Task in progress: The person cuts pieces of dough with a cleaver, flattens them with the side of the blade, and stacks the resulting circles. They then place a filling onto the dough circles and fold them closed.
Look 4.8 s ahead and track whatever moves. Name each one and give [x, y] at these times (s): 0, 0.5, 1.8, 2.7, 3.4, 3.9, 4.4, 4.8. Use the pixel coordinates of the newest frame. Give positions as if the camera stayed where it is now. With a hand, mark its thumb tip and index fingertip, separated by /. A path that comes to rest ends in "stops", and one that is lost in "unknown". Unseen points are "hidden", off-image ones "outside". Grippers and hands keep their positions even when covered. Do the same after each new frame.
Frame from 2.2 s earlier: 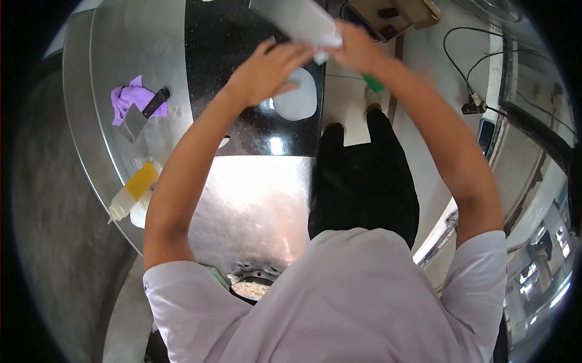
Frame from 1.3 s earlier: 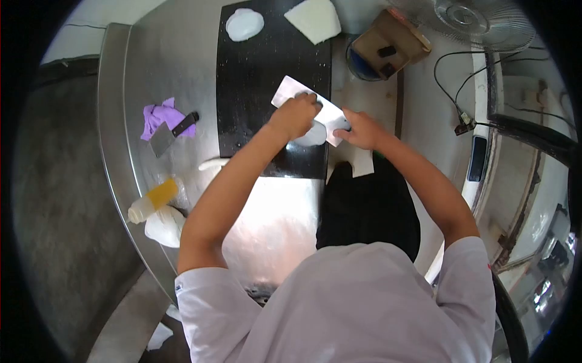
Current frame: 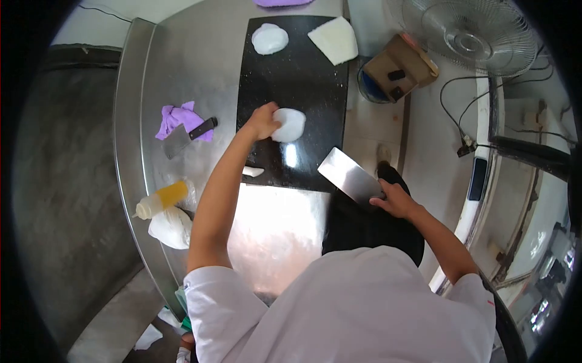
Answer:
green-handled cleaver: [356, 181] [331, 149] [333, 96] [312, 105] [298, 95] [297, 102] [272, 114] [303, 99]
flat white dough circle: [288, 125] [257, 104] hidden hidden hidden hidden hidden hidden
stack of dough circles: [269, 39] [269, 39] [281, 42] [228, 81] [209, 293] [235, 311] hidden hidden
white dough rope: [249, 171] [249, 171] [249, 171] [249, 171] [249, 171] [249, 171] [249, 171] [226, 166]
left hand: [278, 121]/[277, 112] [255, 97]/[254, 90] [268, 35]/[263, 29] [222, 85]/[217, 88] [204, 296]/[204, 297] [231, 316]/[233, 313] [262, 222]/[253, 226] [249, 178]/[240, 177]
right hand: [371, 199]/[379, 187] [353, 161]/[355, 149] [338, 105]/[329, 93] [332, 96]/[324, 88] [317, 103]/[311, 94] [313, 114]/[314, 103] [291, 134]/[293, 124] [323, 113]/[324, 107]

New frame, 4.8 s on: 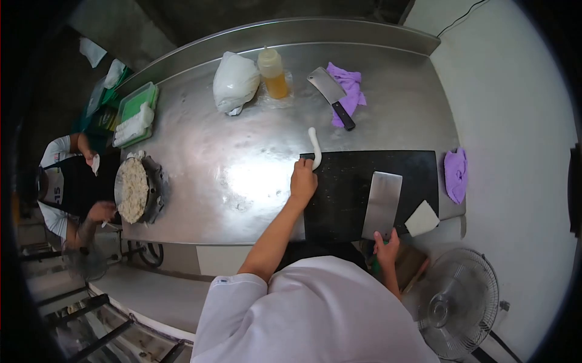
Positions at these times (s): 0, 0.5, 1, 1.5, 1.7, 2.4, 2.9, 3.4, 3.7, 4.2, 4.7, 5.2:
green-handled cleaver: [382, 211] [379, 195] [379, 185] [369, 181] [365, 181] stops
white dough rope: [316, 148] [318, 161] [311, 163] [246, 205] [237, 196] [238, 198] [237, 201] [236, 203] [235, 205] [231, 194] [235, 185] [237, 184]
left hand: [309, 172]/[309, 163] [316, 186]/[305, 163] [306, 172]/[305, 156] [256, 210]/[230, 205] [240, 190]/[212, 190] [246, 193]/[228, 181] [231, 193]/[221, 171] [247, 201]/[233, 177] [240, 208]/[214, 187] [229, 187]/[202, 175] [230, 189]/[208, 176] [229, 173]/[210, 162]
right hand: [376, 229]/[380, 229] [377, 214]/[381, 213] [378, 204]/[383, 198] [367, 197]/[379, 197] [360, 198]/[376, 200] [323, 195]/[341, 186] [207, 192]/[209, 169] [220, 198]/[219, 175] [228, 202]/[226, 178] [232, 186]/[235, 162] [237, 179]/[245, 153] [235, 166]/[245, 141]

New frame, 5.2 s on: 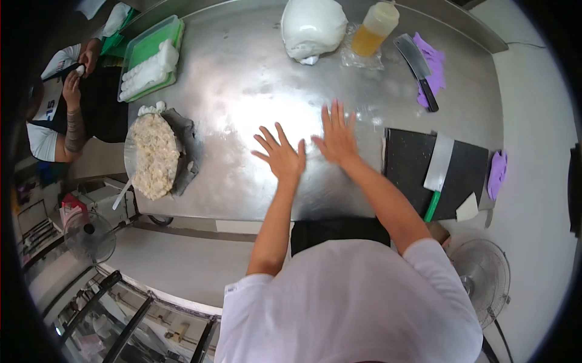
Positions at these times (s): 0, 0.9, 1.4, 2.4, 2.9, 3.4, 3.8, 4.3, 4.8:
green-handled cleaver: [437, 170] [437, 170] [437, 170] [464, 181] [443, 180] [430, 178] [418, 168] [450, 220] [425, 268]
white dough rope: [312, 152] [316, 147] [327, 167] [423, 145] [416, 144] [419, 142] stops
small white dough piece: hidden hidden hidden hidden hidden hidden hidden [414, 187] [416, 204]
left hand: [302, 138]/[275, 121] [311, 125]/[281, 108] [332, 184]/[318, 157] [433, 159]/[435, 146] [397, 169]/[404, 162] [399, 163]/[408, 157] [403, 160]/[406, 156] [414, 181]/[414, 183] [420, 207]/[424, 196]
right hand: [312, 130]/[329, 101] [323, 147]/[339, 117] [397, 203]/[418, 187] [449, 203]/[449, 203] [443, 206]/[443, 204] [438, 202]/[438, 193] [423, 196]/[425, 188] [436, 239]/[434, 237] [401, 279]/[400, 276]

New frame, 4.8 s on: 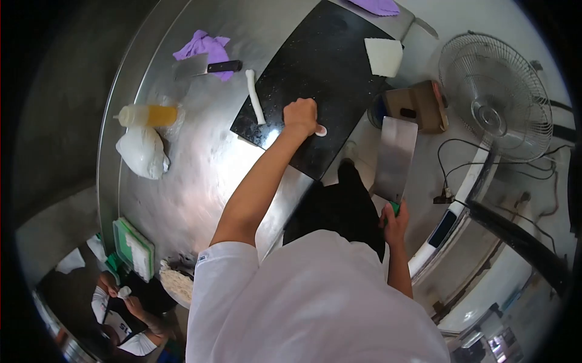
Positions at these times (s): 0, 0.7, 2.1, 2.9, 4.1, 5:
green-handled cleaver: [394, 166] [436, 85] [405, 196] [357, 143] [332, 117] [335, 112]
left hand: [323, 129]/[313, 118] [362, 117]/[341, 81] [359, 92]/[337, 65] [288, 60]/[272, 53] [349, 118]/[355, 81] [350, 115]/[367, 82]
right hand: [388, 200]/[387, 196] [430, 107]/[422, 111] [404, 208]/[394, 221] [364, 170]/[373, 163] [336, 144]/[353, 128] [335, 141]/[355, 126]

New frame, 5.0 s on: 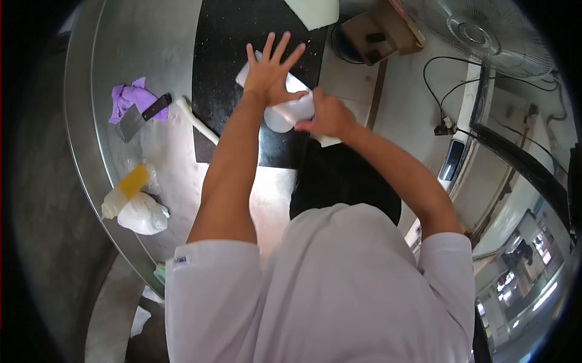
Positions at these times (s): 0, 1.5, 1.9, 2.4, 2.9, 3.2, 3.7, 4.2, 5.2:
green-handled cleaver: [284, 96] [298, 106] [299, 91] [305, 94] [307, 82] [294, 108] [290, 90] [287, 73] [351, 145]
left hand: [303, 90]/[304, 45] [315, 97]/[301, 54] [316, 81]/[304, 40] [324, 86]/[311, 44] [327, 77]/[312, 32] [312, 105]/[307, 62] [309, 89]/[316, 48] [309, 68]/[311, 26] [283, 105]/[288, 105]
right hand: [298, 126]/[314, 98] [323, 128]/[320, 96] [327, 112]/[323, 81] [332, 115]/[328, 83] [332, 107]/[328, 74] [319, 132]/[321, 101] [309, 120]/[320, 91] [312, 102]/[321, 69] [356, 168]/[365, 149]

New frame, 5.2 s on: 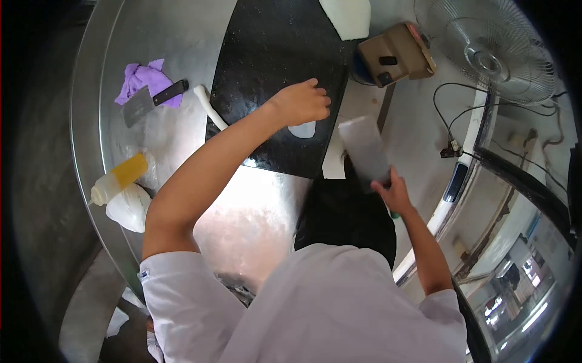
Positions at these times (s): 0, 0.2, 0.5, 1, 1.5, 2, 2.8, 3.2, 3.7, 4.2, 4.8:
green-handled cleaver: [368, 159] [360, 89] [322, 143] [353, 93] [341, 66] [273, 63] [235, 122] [372, 92] [388, 90] [365, 21] [368, 14]
small white dough piece: [302, 126] [303, 124] [287, 110] [257, 86] [265, 7] stops
small white dough piece: hidden hidden hidden hidden hidden hidden [222, 143] [314, 130] [316, 125] hidden hidden
left hand: [310, 108]/[314, 109] [308, 105]/[313, 107] [302, 121]/[302, 117] [252, 88]/[254, 72] [243, 10]/[235, 1] [234, 139]/[221, 134] [225, 141]/[217, 144] [309, 128]/[310, 123] [309, 122]/[306, 103] [350, 102]/[318, 73] [340, 103]/[328, 79]
right hand: [372, 182]/[381, 164] [370, 111]/[379, 93] [327, 158]/[336, 136] [369, 109]/[371, 94] [364, 77]/[363, 62] [309, 59]/[308, 49] [264, 113]/[248, 101] [379, 116]/[384, 104] [391, 114]/[395, 107] [368, 29]/[372, 35] [369, 23]/[370, 31]

